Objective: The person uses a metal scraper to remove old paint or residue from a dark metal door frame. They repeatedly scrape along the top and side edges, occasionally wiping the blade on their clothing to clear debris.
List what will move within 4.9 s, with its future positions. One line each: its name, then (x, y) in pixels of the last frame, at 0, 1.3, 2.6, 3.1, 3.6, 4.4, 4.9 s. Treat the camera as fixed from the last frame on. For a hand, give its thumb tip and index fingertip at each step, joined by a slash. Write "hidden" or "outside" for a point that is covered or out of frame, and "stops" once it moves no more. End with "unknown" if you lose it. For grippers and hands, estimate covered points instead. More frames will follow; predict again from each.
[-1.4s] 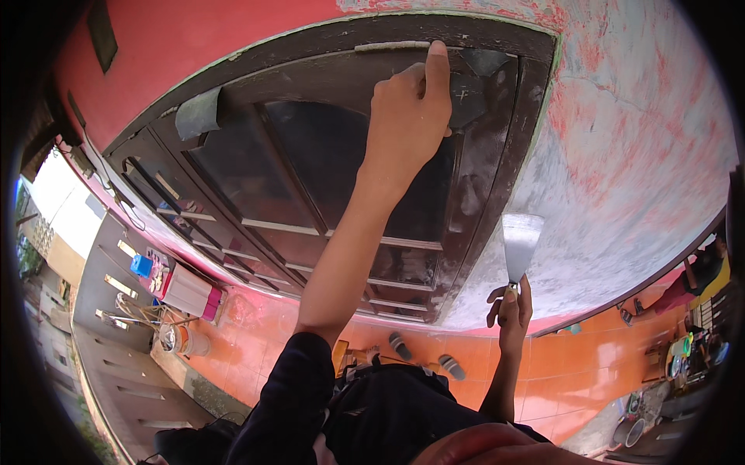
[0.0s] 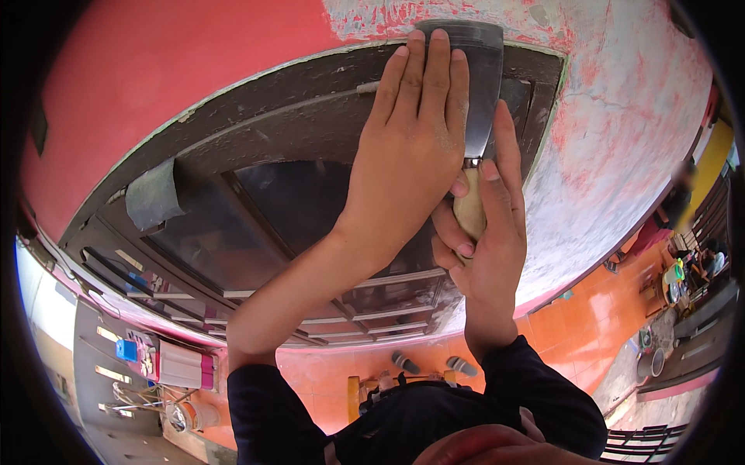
metal scraper with wooden handle: (477, 122) (504, 327) (319, 411) (339, 397) (318, 417) (320, 423) (320, 407)
small dark gray sandpaper piece: hidden (446, 233) (297, 399) (309, 402) (299, 407) stops
left hand: (437, 119)/(455, 49) (450, 235)/(448, 233) (298, 403)/(299, 403) (300, 413)/(314, 399) (299, 415)/(303, 413) (294, 418)/(304, 420) (298, 415)/(306, 420)
right hand: (493, 153)/(492, 108) (519, 336)/(493, 304) (316, 430)/(313, 392) (317, 407)/(320, 382) (322, 447)/(301, 395) (317, 435)/(303, 400) (315, 425)/(305, 394)

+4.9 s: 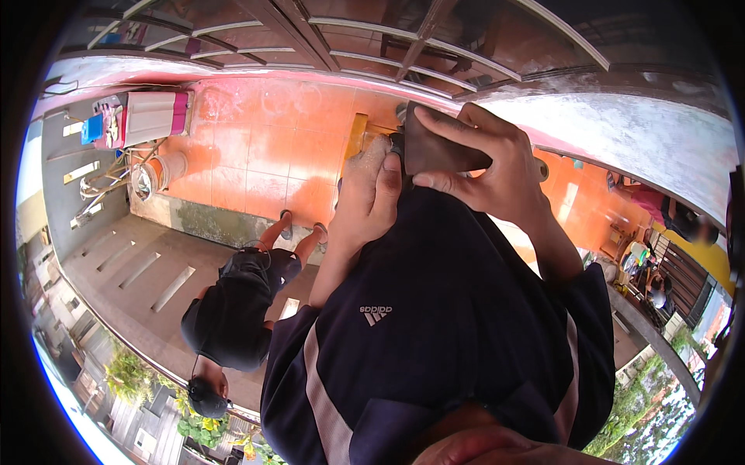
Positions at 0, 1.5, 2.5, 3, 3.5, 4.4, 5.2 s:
metal scraper with wooden handle: (448, 149) (460, 173) (459, 183) (466, 182) (467, 185) (445, 200) (458, 193)
small dark gray sandpaper piece: (397, 146) (408, 125) (419, 156) (413, 166) (402, 165) (386, 183) (403, 171)
left hand: (391, 156)/(390, 166) (389, 144)/(392, 118) (409, 165)/(427, 155) (412, 166)/(408, 155) (411, 171)/(410, 158) (367, 192)/(385, 174) (394, 177)/(404, 176)
right hand: (419, 182)/(423, 113) (437, 181)/(445, 124) (414, 251)/(451, 127) (429, 221)/(446, 115) (434, 226)/(441, 122) (404, 251)/(413, 134) (424, 231)/(426, 122)

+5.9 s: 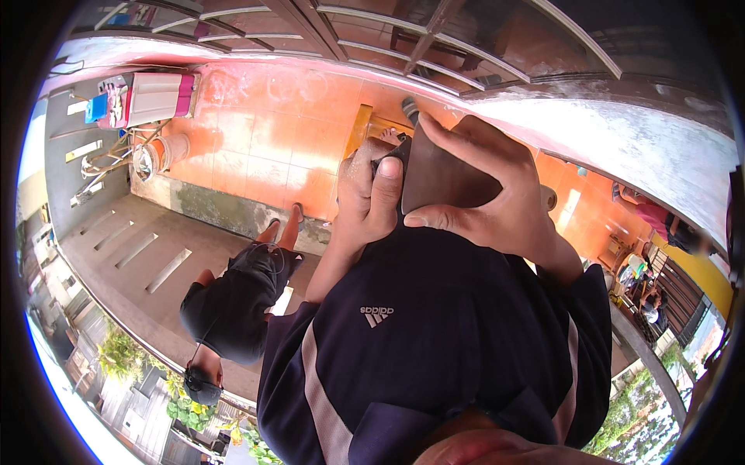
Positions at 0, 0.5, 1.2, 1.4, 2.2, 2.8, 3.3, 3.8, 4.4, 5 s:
metal scraper with wooden handle: (456, 183) (462, 184) (458, 170) (470, 150) (475, 142) (473, 170) (460, 181) (492, 144) (453, 175) (471, 96)
small dark gray sandpaper piece: (399, 157) (405, 156) (402, 155) (414, 170) (427, 174) (416, 154) (407, 139) (413, 128) (415, 137) (418, 107)
left hand: (389, 157)/(398, 158) (398, 158)/(405, 161) (396, 158)/(402, 161) (401, 161)/(406, 160) (419, 165)/(420, 168) (408, 148)/(414, 155) (399, 139)/(405, 145) (389, 112)/(406, 125) (411, 134)/(414, 139) (399, 89)/(419, 97)
right hand: (415, 229)/(422, 120) (419, 229)/(432, 124) (415, 209)/(428, 104) (418, 201)/(436, 100) (438, 185)/(451, 95) (436, 214)/(439, 113) (420, 213)/(425, 121) (516, 133)/(446, 133) (430, 140)/(441, 151) (473, 62)/(476, 81)

